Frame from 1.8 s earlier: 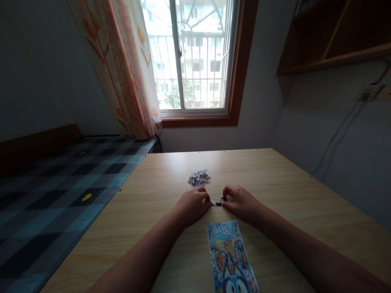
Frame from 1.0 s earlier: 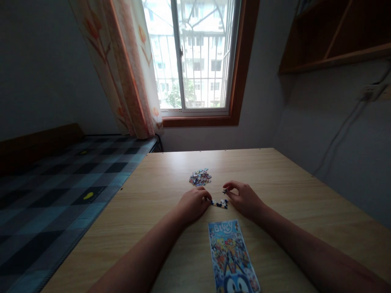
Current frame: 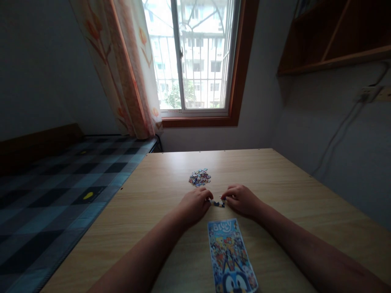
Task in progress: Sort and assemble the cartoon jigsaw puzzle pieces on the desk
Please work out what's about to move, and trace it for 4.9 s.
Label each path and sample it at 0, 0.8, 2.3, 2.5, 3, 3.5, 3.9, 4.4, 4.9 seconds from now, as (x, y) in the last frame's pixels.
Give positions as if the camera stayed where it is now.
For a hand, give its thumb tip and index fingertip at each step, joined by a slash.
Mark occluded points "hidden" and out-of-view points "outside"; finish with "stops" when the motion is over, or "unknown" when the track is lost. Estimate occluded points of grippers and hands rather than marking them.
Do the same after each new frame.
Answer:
small jigsaw piece: hidden hidden (229, 194) (229, 194) (213, 190) (208, 184) hidden hidden hidden
small jigsaw piece: (212, 202) (211, 200) (209, 201) (209, 201) (209, 201) (210, 199) (209, 199) (209, 196) (206, 191)
left hand: (208, 203)/(212, 201) (208, 203)/(210, 201) (206, 200)/(209, 200) (206, 199)/(208, 200) (205, 199)/(208, 199) (205, 200)/(208, 199) (206, 199)/(209, 199) (206, 197)/(207, 197) (204, 192)/(205, 193)
right hand: (229, 199)/(222, 201) (228, 203)/(217, 206) (236, 190)/(227, 188) (234, 193)/(226, 197) (225, 196)/(214, 189) (212, 188)/(207, 183) (217, 177)/(212, 175) (212, 187)/(213, 189) (208, 192)/(209, 196)

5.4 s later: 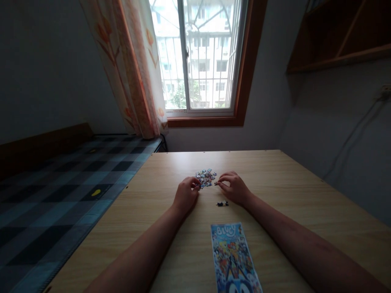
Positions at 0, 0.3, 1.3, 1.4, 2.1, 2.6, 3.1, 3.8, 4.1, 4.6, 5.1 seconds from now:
dark blue jigsaw piece: (220, 204) (220, 204) (220, 204) (220, 204) (220, 204) (220, 204) (220, 204) (220, 205) (219, 204) (215, 196) (206, 188)
dark blue jigsaw piece: (225, 204) (225, 204) (225, 204) (225, 204) (225, 204) (225, 204) (224, 204) (223, 205) (222, 204) (221, 197) (216, 186)
left hand: (198, 188)/(200, 186) (197, 186)/(201, 185) (196, 194)/(203, 197) (198, 195)/(204, 199) (218, 207)/(219, 205) (216, 204)/(219, 205) (215, 204)/(219, 204) (215, 205)/(219, 205) (215, 205)/(218, 205) (210, 195)/(212, 198) (203, 187)/(204, 189)
right hand: (218, 183)/(218, 186) (217, 185)/(215, 186) (228, 188)/(227, 189) (228, 187)/(229, 189) (225, 191)/(219, 194) (227, 208)/(227, 206) (227, 204)/(225, 205) (229, 208)/(227, 209) (227, 207)/(224, 207) (223, 198)/(221, 194) (220, 186)/(218, 185)

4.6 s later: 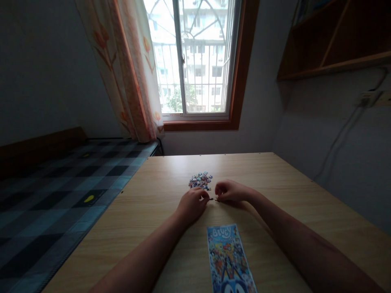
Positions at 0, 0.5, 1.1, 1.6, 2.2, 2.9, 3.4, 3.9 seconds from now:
pile of jigsaw pieces: (200, 181) (200, 181) (200, 181) (200, 181) (200, 181) (200, 181) (200, 182) (192, 184)
dark blue jigsaw piece: (211, 199) (202, 191) hidden hidden hidden hidden hidden hidden
dark blue jigsaw piece: (217, 199) (212, 189) (213, 186) hidden hidden hidden hidden hidden
left hand: (206, 198)/(208, 201) (199, 191)/(200, 192) (192, 187)/(193, 184) (197, 190)/(187, 179) (198, 189)/(189, 180) (160, 184)/(155, 177) (154, 179)/(149, 177) unknown
right hand: (219, 200)/(217, 197) (216, 189)/(214, 188) (217, 188)/(215, 182) (213, 190)/(212, 187) (210, 190)/(211, 179) (210, 193)/(212, 178) (206, 195)/(204, 174) (188, 195)/(185, 176)

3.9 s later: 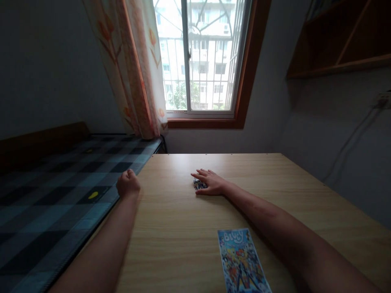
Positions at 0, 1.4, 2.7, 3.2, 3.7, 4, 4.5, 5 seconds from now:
pile of jigsaw pieces: (201, 184) (153, 183) (157, 181) stops
Bluey cartoon picture sheet: (243, 264) (243, 264) (208, 240) (133, 230) (129, 227) (122, 228) stops
right hand: (196, 194)/(192, 175) (150, 184)/(155, 167) (248, 176)/(251, 170) (249, 176)/(251, 170) (249, 176)/(252, 170) (252, 177)/(252, 172) (252, 177)/(253, 173) (239, 189)/(239, 180)

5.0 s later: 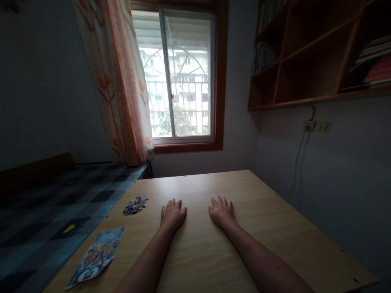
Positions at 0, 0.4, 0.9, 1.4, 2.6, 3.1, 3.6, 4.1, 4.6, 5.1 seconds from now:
right hand: (210, 207)/(212, 199) (210, 206)/(213, 198) (211, 206)/(213, 198) (212, 207)/(214, 199) (202, 217)/(204, 205) stops

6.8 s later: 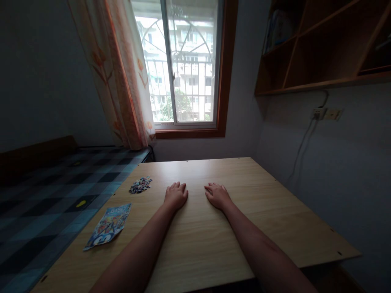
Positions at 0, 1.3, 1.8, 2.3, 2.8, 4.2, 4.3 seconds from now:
pile of jigsaw pieces: (141, 186) (141, 186) (141, 186) (143, 183) (149, 182) (194, 194) (196, 194)
Bluey cartoon picture sheet: (109, 225) (191, 227) (194, 227) (194, 227) (194, 227) (196, 238) (198, 239)
left hand: (187, 191)/(186, 186) (197, 227)/(195, 210) (165, 195)/(163, 188) (146, 178)/(142, 176) (152, 181)/(151, 177) (197, 195)/(197, 187) (198, 196)/(198, 188)
right hand: (207, 193)/(205, 187) (206, 192)/(207, 185) (207, 192)/(207, 186) (206, 192)/(206, 186) (206, 192)/(206, 186) (204, 218)/(202, 214) (204, 217)/(203, 213)

